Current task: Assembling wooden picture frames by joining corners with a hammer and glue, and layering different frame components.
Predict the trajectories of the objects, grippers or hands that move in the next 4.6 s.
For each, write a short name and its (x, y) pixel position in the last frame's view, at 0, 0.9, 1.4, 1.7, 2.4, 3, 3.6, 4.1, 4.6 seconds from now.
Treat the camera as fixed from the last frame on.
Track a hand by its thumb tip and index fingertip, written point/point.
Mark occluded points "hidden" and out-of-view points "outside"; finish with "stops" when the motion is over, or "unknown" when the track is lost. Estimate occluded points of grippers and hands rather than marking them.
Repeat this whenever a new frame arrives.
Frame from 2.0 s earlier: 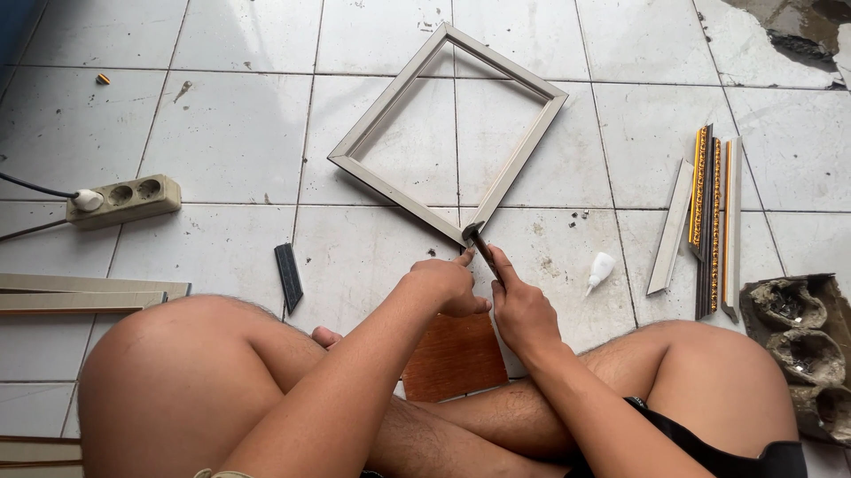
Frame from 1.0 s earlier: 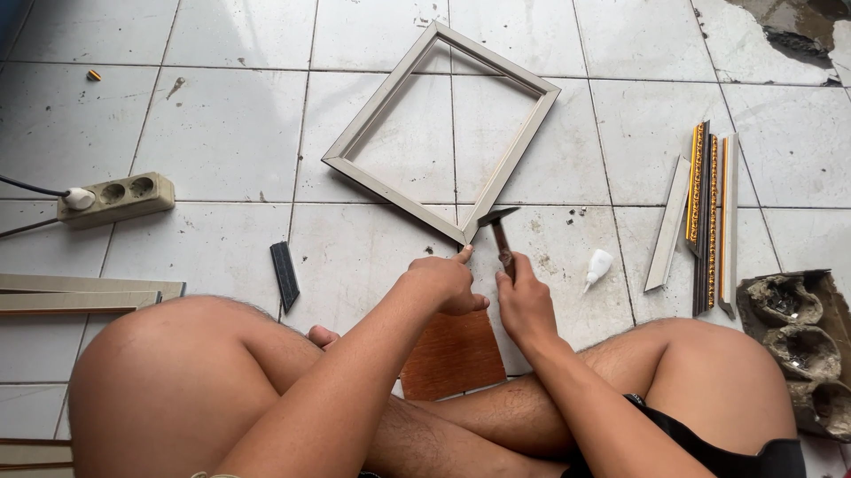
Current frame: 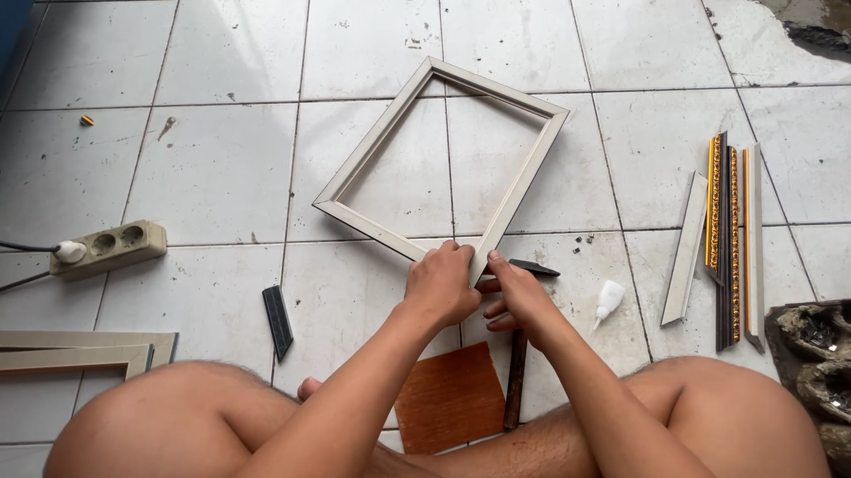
beige rectangular picture frame: (443, 170) (481, 153) (458, 154) (456, 156) (447, 177) (458, 203) (436, 210) (430, 197) (433, 170)
left hand: (459, 293)/(465, 256) (450, 233)/(445, 190) (434, 283)/(455, 240) (439, 302)/(458, 252) (451, 301)/(468, 263) (369, 286)/(401, 263) (393, 286)/(427, 267) (450, 289)/(461, 272) (426, 266)/(434, 242)
right hand: (490, 253)/(488, 270) (535, 246)/(533, 251) (498, 256)/(492, 239) (497, 263)/(491, 243) (520, 273)/(497, 311) (573, 273)/(555, 276) (576, 258)/(538, 264) (520, 267)/(493, 275) (501, 284)/(505, 280)

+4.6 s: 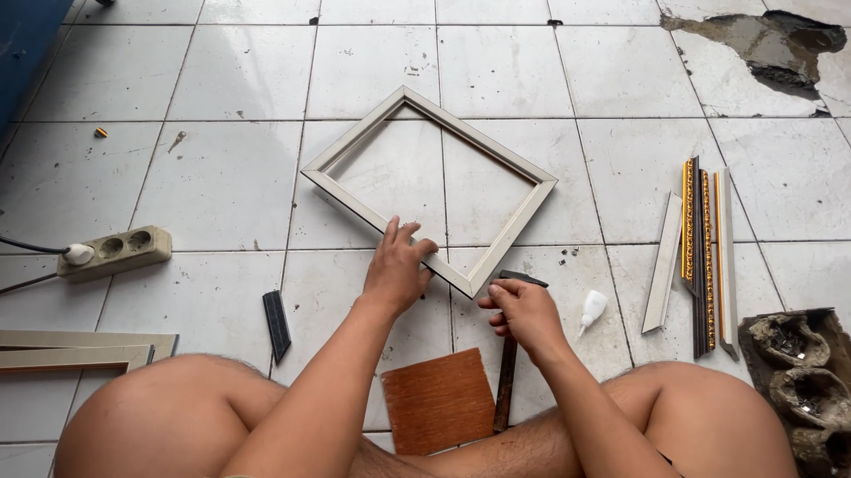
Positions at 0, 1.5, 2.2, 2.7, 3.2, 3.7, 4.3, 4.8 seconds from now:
small white glue bottle: (593, 308) (593, 308) hidden hidden hidden (643, 299) (633, 319) (640, 323)
left hand: (424, 273)/(431, 251) (452, 350)/(452, 330) (455, 355)/(462, 333) (452, 355)/(456, 337) stops
right hand: (493, 289)/(497, 287) (576, 266)/(576, 260) (538, 260)/(541, 257) (550, 335)/(544, 319) (593, 346)/(590, 343) (651, 288)/(659, 273) (644, 311)/(643, 291) (645, 321)/(643, 297)

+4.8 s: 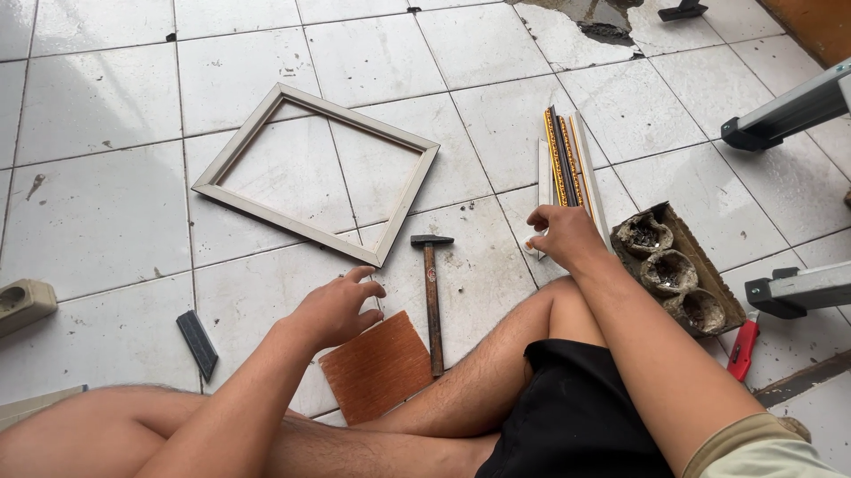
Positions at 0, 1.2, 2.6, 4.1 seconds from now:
small metal corner nail: hidden (394, 213) (363, 243) (361, 243)
right hand: (538, 244)/(533, 225) (403, 220)/(406, 220) (369, 248)/(364, 237) (373, 244)/(370, 243)

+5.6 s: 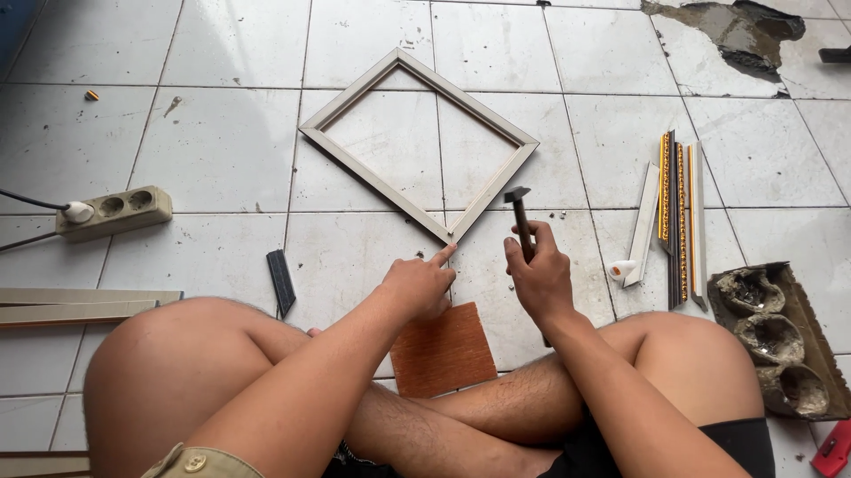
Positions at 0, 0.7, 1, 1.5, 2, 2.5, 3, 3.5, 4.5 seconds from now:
hammer with wooden handle: (528, 250) (471, 239) (485, 224) (483, 218) (476, 216) (477, 216) (478, 221) (471, 231) (464, 243)
right hand: (509, 239)/(516, 234) (478, 253)/(466, 218) (487, 235)/(481, 196) (485, 227)/(477, 187) (479, 228)/(472, 188) (480, 229)/(476, 189) (480, 232)/(476, 193) (471, 243)/(463, 207) (470, 255)/(461, 220)

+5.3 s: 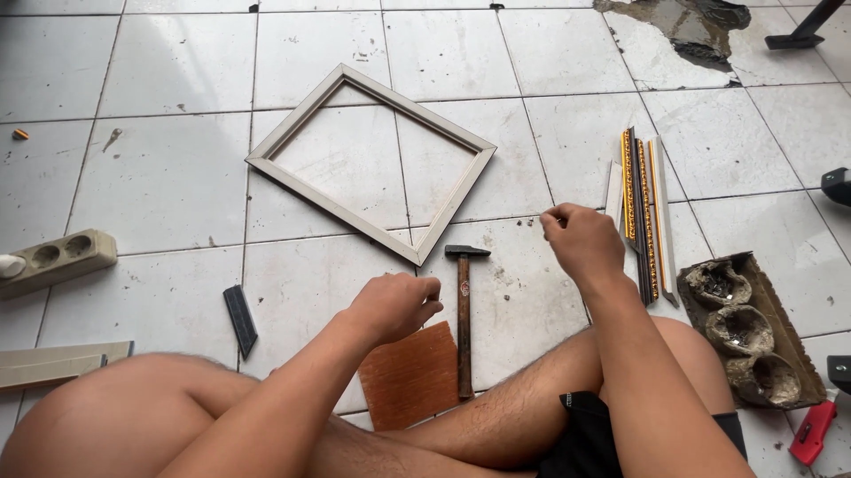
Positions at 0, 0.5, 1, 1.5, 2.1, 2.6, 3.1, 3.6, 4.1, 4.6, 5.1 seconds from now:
hammer with wooden handle: (464, 317) (464, 317) (464, 317) (464, 317) (464, 317) (464, 317) (464, 317) (464, 317) (464, 317) (464, 317) (480, 297)
small metal corner nail: (520, 222) (520, 222) (514, 219) (449, 227) (412, 242) (413, 242) (415, 245) stops
left hand: (431, 303)/(424, 310) (430, 317)/(409, 328) (426, 316)/(409, 323) (423, 310)/(422, 293) (423, 316)/(421, 294) (426, 314)/(422, 293) (427, 317)/(422, 295) (428, 318)/(422, 294) (428, 319)/(423, 296) (427, 321)/(423, 298) (420, 321)/(423, 296)
right hand: (549, 222)/(550, 221) (532, 219)/(521, 210) (518, 222)/(520, 218) (457, 235)/(451, 225) (418, 245)/(414, 242) (417, 244)/(413, 241) (419, 247)/(417, 241) (417, 247)/(415, 243) (417, 247)/(414, 242) (446, 251)/(454, 237) (470, 275)/(485, 274)

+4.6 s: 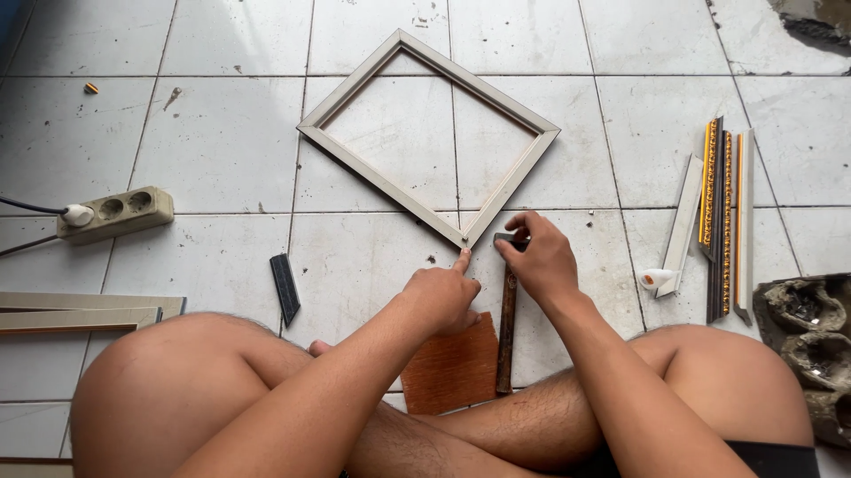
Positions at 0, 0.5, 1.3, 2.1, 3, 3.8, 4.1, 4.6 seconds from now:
hammer with wooden handle: (508, 312) (528, 296) (490, 253) (493, 252) (494, 250) (499, 241) (486, 255) (490, 253)
left hand: (472, 315)/(469, 290) (465, 315)/(470, 288) (467, 322)/(455, 304) stops
right hand: (499, 245)/(509, 230) (521, 271)/(536, 272) (497, 267)/(484, 228) (496, 262)/(487, 222) (493, 265)/(487, 223) (499, 255)/(494, 214) (490, 268)/(479, 233) (493, 265)/(483, 228)

